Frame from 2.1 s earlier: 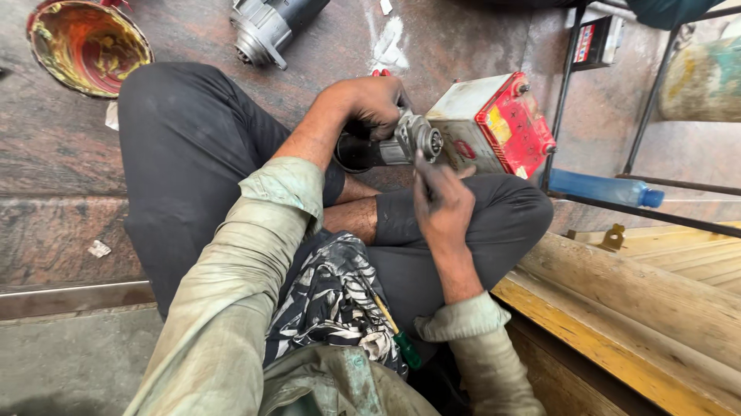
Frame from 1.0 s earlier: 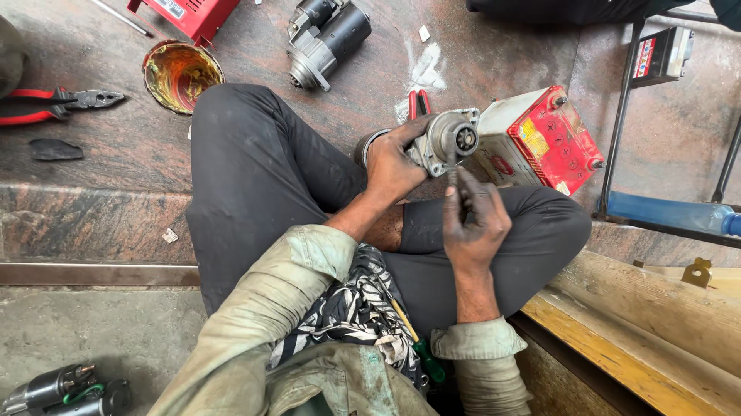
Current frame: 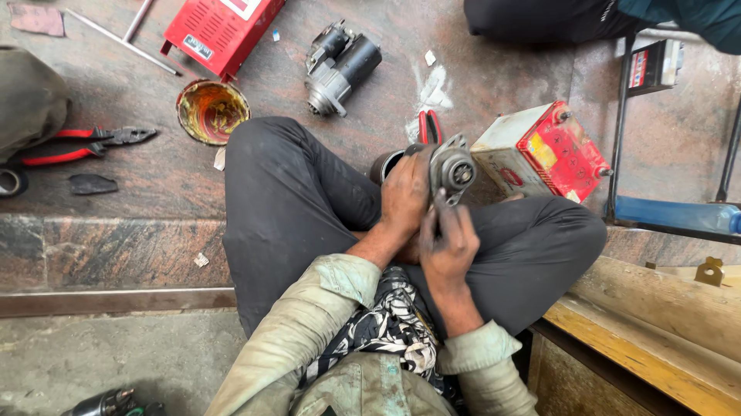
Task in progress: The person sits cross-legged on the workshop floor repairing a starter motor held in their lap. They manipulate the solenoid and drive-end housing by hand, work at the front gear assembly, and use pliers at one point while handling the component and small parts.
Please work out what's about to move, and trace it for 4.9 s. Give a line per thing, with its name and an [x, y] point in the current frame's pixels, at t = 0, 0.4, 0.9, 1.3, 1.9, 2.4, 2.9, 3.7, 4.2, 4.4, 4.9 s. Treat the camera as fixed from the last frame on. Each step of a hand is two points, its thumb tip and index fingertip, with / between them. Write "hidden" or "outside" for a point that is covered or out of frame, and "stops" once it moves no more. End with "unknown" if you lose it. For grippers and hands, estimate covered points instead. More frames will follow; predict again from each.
black and silver starter motor: [442, 170] [445, 168] [440, 166] [438, 167] [427, 157] [417, 164] [413, 163] [420, 166] [419, 170] [419, 171] [412, 170]
thin flat metal blade: [439, 199] [437, 188] [489, 163] [495, 171] [472, 162] [450, 180] [434, 160] [443, 204] [438, 204] [450, 190] [432, 225]
left hand: [430, 175]/[432, 145] [442, 190]/[435, 141] [426, 182]/[447, 140] [423, 164]/[442, 138] [416, 179]/[410, 135] [442, 204]/[398, 121] [436, 169]/[404, 130] [441, 183]/[439, 140] [428, 164]/[416, 147] [426, 151]/[411, 147] [408, 141]/[399, 155]
right hand: [435, 203]/[439, 189] [438, 201]/[442, 188] [487, 176]/[485, 175] [490, 185]/[485, 182] [473, 180]/[469, 179] [457, 192]/[461, 181] [447, 190]/[448, 173] [439, 202]/[448, 193] [436, 197]/[445, 177] [445, 205]/[469, 160] [436, 207]/[431, 217]

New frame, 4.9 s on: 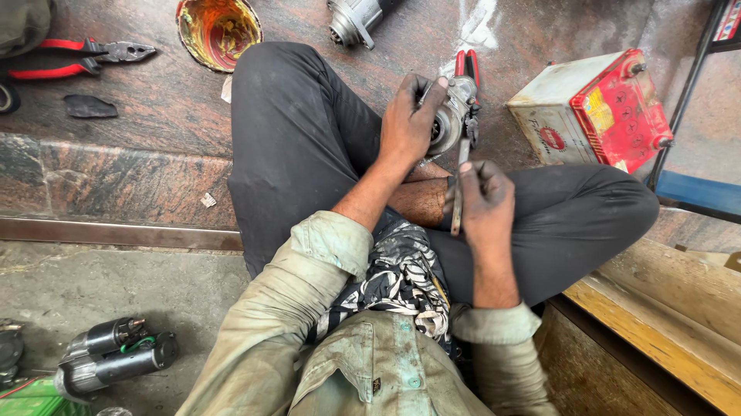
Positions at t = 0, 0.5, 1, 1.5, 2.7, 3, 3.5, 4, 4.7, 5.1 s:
thin flat metal blade: [460, 185] [448, 187] [450, 183] [445, 197] [453, 170] [448, 178] [442, 184] [440, 187] [435, 182] [433, 184]
left hand: [445, 85]/[431, 101] [448, 88]/[439, 94] [435, 88]/[435, 93] [436, 89]/[435, 92] [436, 84]/[438, 98] [452, 71]/[449, 83] [451, 71]/[443, 92] [447, 68]/[439, 90] [438, 65]/[431, 89] [434, 63]/[428, 87]
right hand: [467, 165]/[459, 177] [451, 163]/[450, 187] [456, 155]/[453, 176] [453, 162]/[443, 171] [456, 156]/[451, 166] [449, 162]/[460, 152] [443, 150]/[437, 163] [442, 150]/[435, 161] [437, 149]/[431, 161] [434, 149]/[428, 161]

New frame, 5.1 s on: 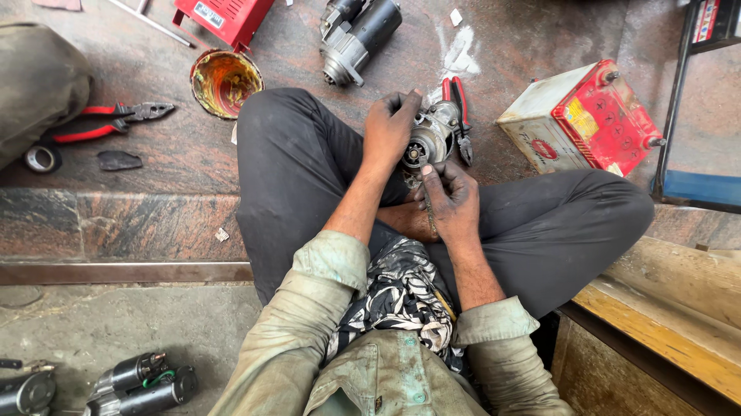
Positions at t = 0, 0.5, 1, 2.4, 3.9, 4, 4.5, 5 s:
black and silver starter motor: [426, 139] [429, 133] [419, 127] [440, 150] [446, 144] [441, 142] [437, 135] [429, 125]
thin flat metal blade: [428, 202] [460, 184] [452, 169] [508, 162] [513, 126] [501, 121] [497, 116] [492, 102]
left hand: [417, 92]/[416, 114] [441, 119]/[410, 101] [431, 133]/[392, 110] [393, 78]/[425, 100] [438, 127]/[429, 117] [441, 128]/[423, 123] [444, 122]/[415, 116] [426, 109]/[417, 112]
right hand: [425, 169]/[421, 181] [470, 159]/[459, 164] [459, 157]/[454, 155] [517, 164]/[492, 151] [511, 129]/[498, 124] [502, 122]/[488, 118] [491, 116]/[482, 114] [485, 105]/[476, 106]

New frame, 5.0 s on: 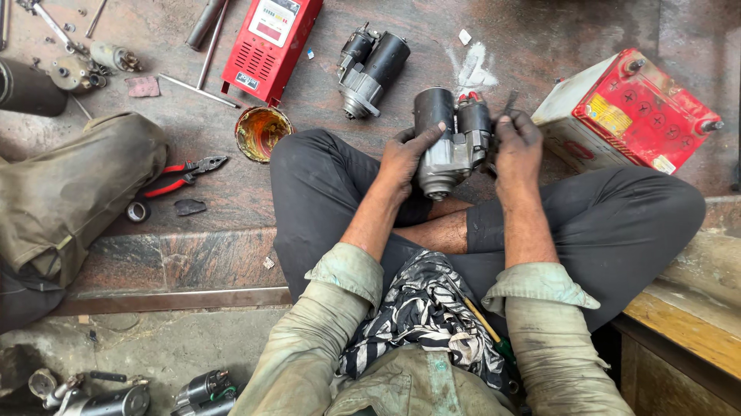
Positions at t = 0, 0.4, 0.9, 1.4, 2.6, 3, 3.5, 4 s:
black and silver starter motor: [447, 141] [444, 155] [434, 149] [445, 149] [448, 148] stops
thin flat metal blade: [508, 109] [469, 96] [443, 96] [524, 82] [493, 167] [487, 146] [490, 188] [488, 166]
left hand: [439, 127]/[436, 130] [445, 148]/[413, 161] [444, 153]/[418, 168] [432, 174]/[450, 108] [443, 146]/[453, 109] [444, 146]/[463, 112] [448, 145]/[473, 118] [445, 139]/[474, 115]
right hand: [501, 113]/[492, 116] [466, 104]/[464, 104] [435, 98]/[434, 92] [512, 75]/[517, 73] [485, 154]/[485, 144] [487, 149]/[490, 144] [490, 161]/[496, 160] [480, 145]/[492, 139]

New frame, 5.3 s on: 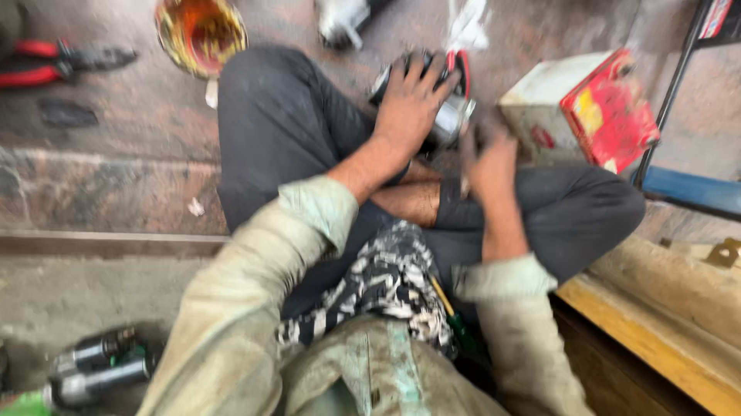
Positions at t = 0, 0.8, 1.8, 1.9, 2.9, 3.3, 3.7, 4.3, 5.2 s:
black and silver starter motor: [438, 106] [437, 108] [436, 104] [436, 106] [436, 104] [435, 104] [432, 105] [432, 105] [408, 139]
thin flat metal blade: [468, 159] [468, 154] [456, 165] [462, 149] [465, 136] [464, 136] [461, 149] [460, 153] [456, 170]
left hand: [431, 99]/[454, 69] [436, 96]/[456, 66] [433, 95]/[454, 69] [430, 93]/[451, 65] [428, 94]/[453, 62] [428, 93]/[451, 62] [423, 102]/[452, 58] [416, 120]/[442, 55] [419, 147]/[430, 123]
right hand: [466, 118]/[474, 109] [473, 117]/[478, 113] [469, 132]/[472, 133] [472, 120]/[475, 129] [465, 125]/[476, 122] [467, 128]/[481, 141] [465, 124]/[471, 132] [465, 123]/[472, 131] [454, 165]/[457, 159]

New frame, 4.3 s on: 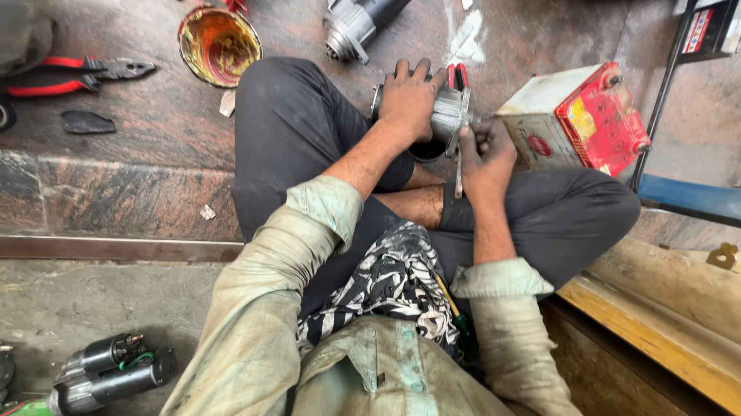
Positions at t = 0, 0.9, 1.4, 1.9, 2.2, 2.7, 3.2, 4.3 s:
black and silver starter motor: [433, 116] [410, 147] [412, 147] [420, 135] [411, 146] [422, 148] stops
thin flat metal blade: [461, 159] [457, 175] [458, 184] [449, 214] [468, 206] [486, 171] [483, 169] [486, 182]
left hand: [418, 130]/[442, 69] [421, 154]/[431, 131] [431, 161]/[432, 141] [441, 154]/[437, 149] [420, 160]/[432, 138] [420, 165]/[454, 137] [451, 147]/[455, 133] [433, 170]/[444, 143]
right hand: [465, 131]/[471, 138] [455, 170]/[458, 164] [458, 165]/[459, 171] [455, 183]/[455, 188] [482, 171]/[483, 158] [499, 167]/[493, 161] [478, 173]/[480, 169] [481, 192]/[470, 180]

